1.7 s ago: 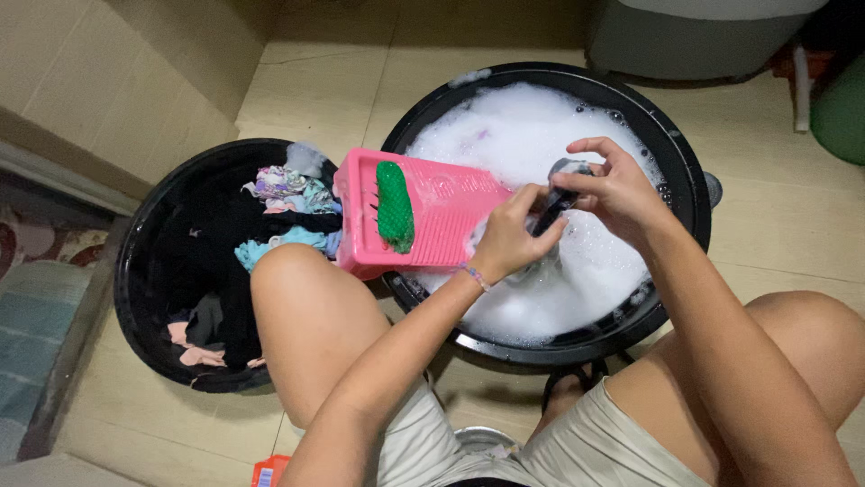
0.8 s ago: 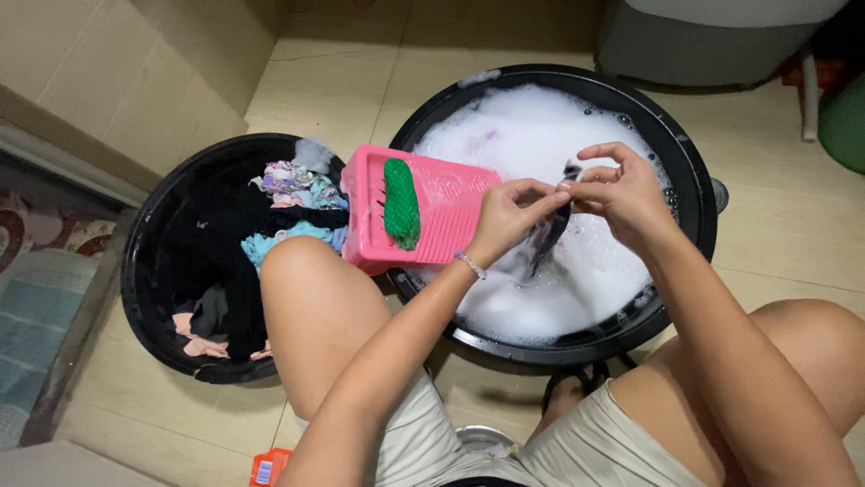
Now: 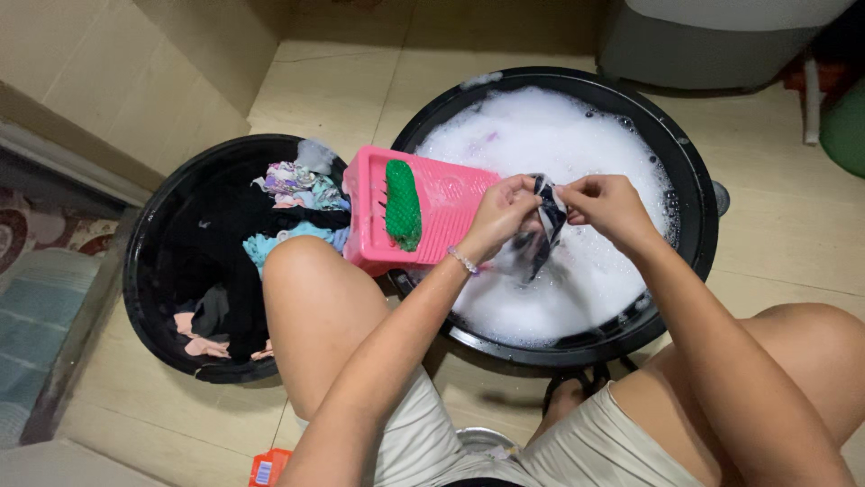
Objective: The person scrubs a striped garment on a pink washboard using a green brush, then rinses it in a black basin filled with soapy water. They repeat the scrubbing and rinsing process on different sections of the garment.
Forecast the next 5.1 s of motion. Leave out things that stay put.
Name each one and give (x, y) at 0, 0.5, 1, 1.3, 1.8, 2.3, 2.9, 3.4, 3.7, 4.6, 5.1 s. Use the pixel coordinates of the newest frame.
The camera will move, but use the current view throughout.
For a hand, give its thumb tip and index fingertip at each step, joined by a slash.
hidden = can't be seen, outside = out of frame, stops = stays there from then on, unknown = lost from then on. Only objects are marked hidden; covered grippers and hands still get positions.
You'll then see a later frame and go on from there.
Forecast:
white and navy striped shirt: (541, 227) (542, 219) (549, 224) (557, 222) (552, 217) (541, 211) (548, 214) (522, 232) (518, 239) (572, 204) (604, 183)
left hand: (539, 197)/(545, 193) (538, 212)/(506, 195) (492, 179)/(505, 187) (512, 223)/(497, 209) (516, 209)/(517, 193) (490, 175)/(494, 178) (504, 199)/(510, 193) (524, 182)/(548, 176) (515, 179)/(529, 201) (555, 231)/(570, 239) (544, 235)/(523, 244)
right hand: (559, 191)/(561, 203) (617, 155)/(594, 181) (601, 223)/(611, 205) (623, 177)/(612, 191) (627, 190)/(621, 178) (583, 199)/(595, 180) (583, 195)/(588, 197) (561, 178)/(553, 177) (549, 204)/(554, 230) (621, 155)/(599, 133) (701, 129)/(682, 119)

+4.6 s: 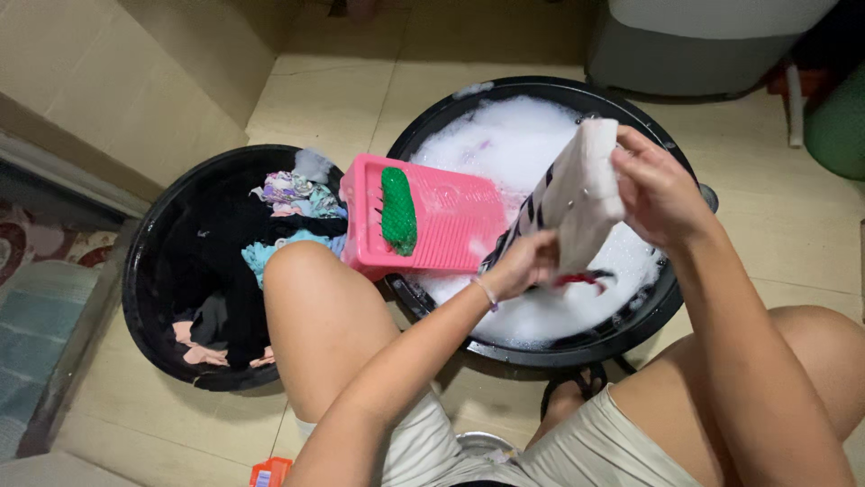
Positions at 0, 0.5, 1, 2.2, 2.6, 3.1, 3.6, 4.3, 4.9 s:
white and navy striped shirt: (565, 206) (596, 186) (541, 263) (531, 229) (538, 218) (541, 202) (589, 192) (639, 212) (625, 132)
left hand: (549, 233)/(565, 241) (539, 237)/(518, 247) (548, 216)/(552, 212) (522, 188)/(541, 181) (521, 183)/(548, 174) (481, 149)/(506, 152) (536, 195)/(520, 168) (535, 184)/(511, 158) (546, 28)/outside
right hand: (610, 157)/(588, 137) (686, 132)/(668, 123) (601, 165)/(594, 161) (631, 138)/(622, 151) (525, 209)/(509, 208) (622, 133)/(598, 155) (706, 127)/(725, 98) (861, 154)/outside (856, 121)/outside

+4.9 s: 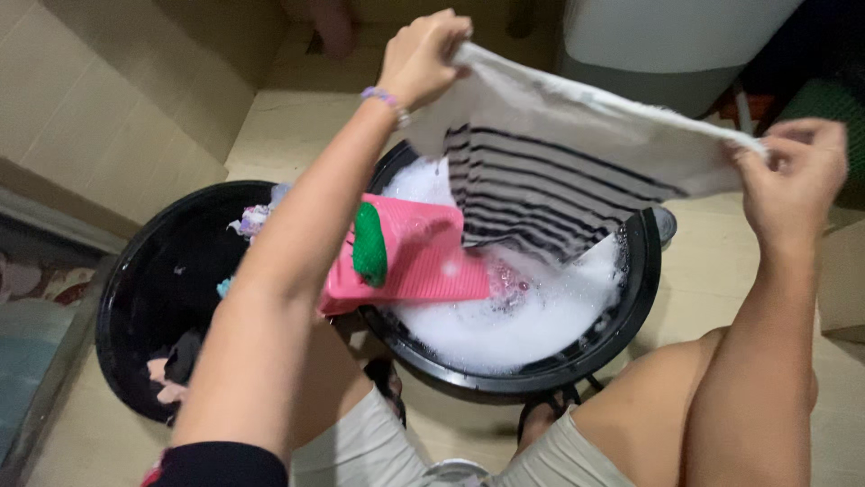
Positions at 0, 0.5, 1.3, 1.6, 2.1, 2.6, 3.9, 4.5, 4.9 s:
white and navy striped shirt: (554, 162) (484, 206) (462, 217) (475, 225) (458, 217) (452, 214) (443, 201) stops
green scrub brush: (369, 243) (369, 243) (369, 215) (444, 194) (576, 243) (547, 234) (471, 232) (402, 228) (416, 227)
left hand: (469, 75)/(454, 50) (394, 125)/(387, 116) (335, 208)/(339, 216) (411, 258)/(408, 261) (410, 242)/(389, 242) (381, 258)/(381, 252) (377, 236)/(369, 239) stops
right hand: (737, 152)/(759, 154) (467, 283)/(466, 269) (354, 228)/(378, 223) (435, 224)/(436, 214) (575, 236)/(588, 236) (520, 248)/(542, 234) (456, 250)/(460, 223) (418, 247)/(427, 235) (421, 243)/(425, 214)

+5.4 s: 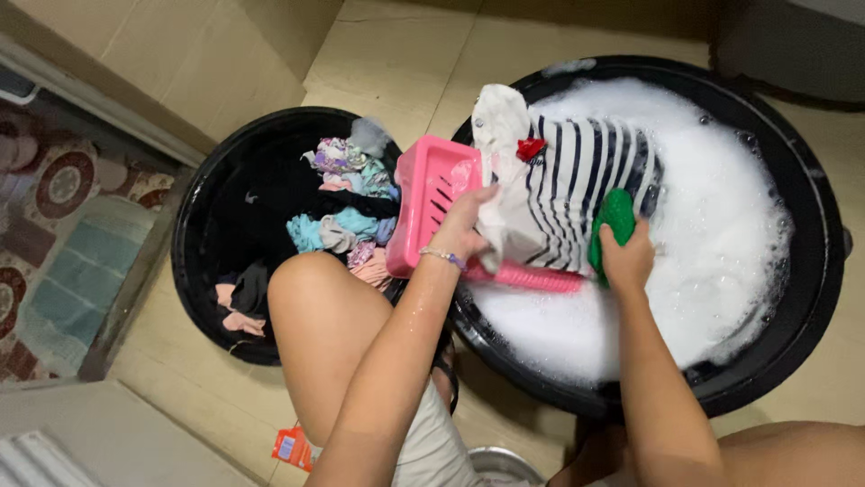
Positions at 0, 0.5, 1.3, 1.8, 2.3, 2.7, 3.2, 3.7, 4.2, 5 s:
white and navy striped shirt: (561, 183) (563, 181) (562, 193) (560, 186) (561, 180) (559, 177) (561, 179) (572, 175) (571, 186) (564, 202)
green scrub brush: (612, 227) (616, 226) (675, 276) (588, 246) (590, 239) (589, 224) (577, 204) (536, 193) (489, 223) (587, 280)
left hand: (496, 182)/(512, 185) (463, 194)/(454, 192) (478, 212)/(451, 204) (452, 235)/(445, 223) (454, 233)/(452, 218) (464, 243)/(453, 221) (468, 250)/(470, 216) (469, 253)/(461, 236) (468, 243)/(461, 238) (488, 186)/(511, 187)
right hand: (607, 228)/(637, 216) (607, 231)/(633, 214) (645, 264)/(697, 260) (576, 255)/(598, 227) (572, 248)/(589, 215) (567, 234)/(582, 201) (550, 220)/(561, 189) (530, 211)/(541, 178) (514, 241)/(522, 210) (589, 268)/(589, 272)

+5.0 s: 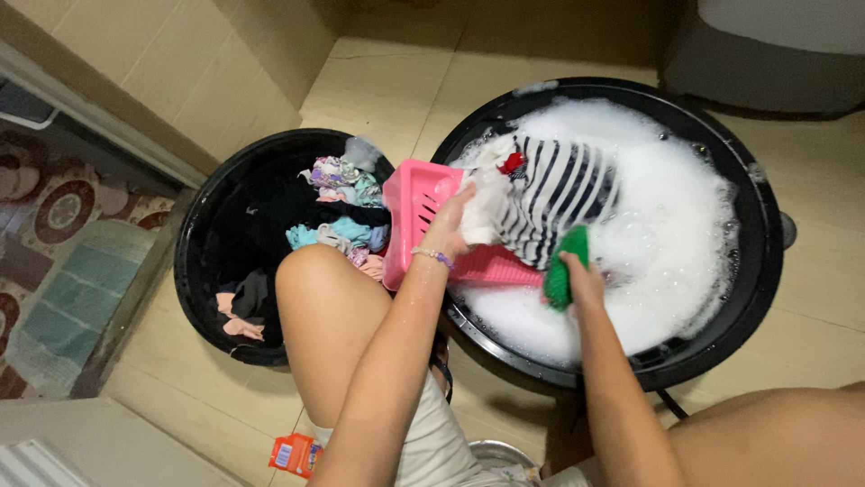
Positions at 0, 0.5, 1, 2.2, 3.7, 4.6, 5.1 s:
white and navy striped shirt: (541, 192) (547, 167) (482, 144) (494, 197) (492, 177) (482, 189) (483, 193)
green scrub brush: (566, 265) (718, 154) (660, 133) (579, 229) (474, 198) (500, 211) (548, 215)
left hand: (475, 181)/(495, 182) (408, 99)/(436, 111) (363, 125)/(376, 116) (459, 235)/(451, 219) (460, 235)/(452, 218) (457, 236)/(450, 221) (457, 232)/(452, 212)
right hand: (567, 253)/(568, 258) (732, 137)/(720, 134) (669, 113)/(656, 118) (555, 237)/(568, 213) (489, 215)/(494, 187) (503, 231)/(504, 202) (533, 228)/(538, 200)

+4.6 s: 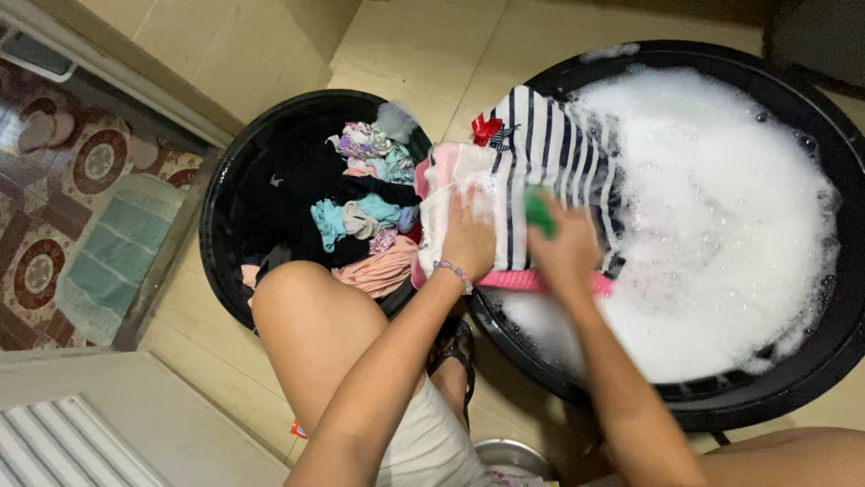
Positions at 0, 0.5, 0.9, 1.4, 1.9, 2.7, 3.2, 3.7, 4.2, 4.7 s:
white and navy striped shirt: (520, 183) (521, 187) (524, 190) (522, 191) (527, 195) (525, 192) (525, 185) (534, 170) (533, 167) (524, 181)
green scrub brush: (539, 212) (598, 221) (588, 217) (603, 227) (679, 220) (622, 221) (595, 205) (518, 206) (524, 203) (581, 204)
left hand: (488, 236)/(481, 216) (487, 230)/(484, 206) (487, 233)/(483, 202) (486, 232)/(483, 199) (488, 222)/(482, 202) (502, 214)/(484, 190) (506, 210)/(490, 176) (502, 212)/(492, 181) (498, 219)/(486, 185) (505, 210)/(489, 174)
right hand: (542, 236)/(545, 202) (577, 235)/(588, 202) (574, 233)/(577, 196) (579, 228)/(594, 195) (660, 241)/(697, 222) (595, 223)/(611, 196) (585, 218)/(587, 186) (534, 226)/(535, 201) (543, 228)/(540, 199) (571, 217)/(572, 186)

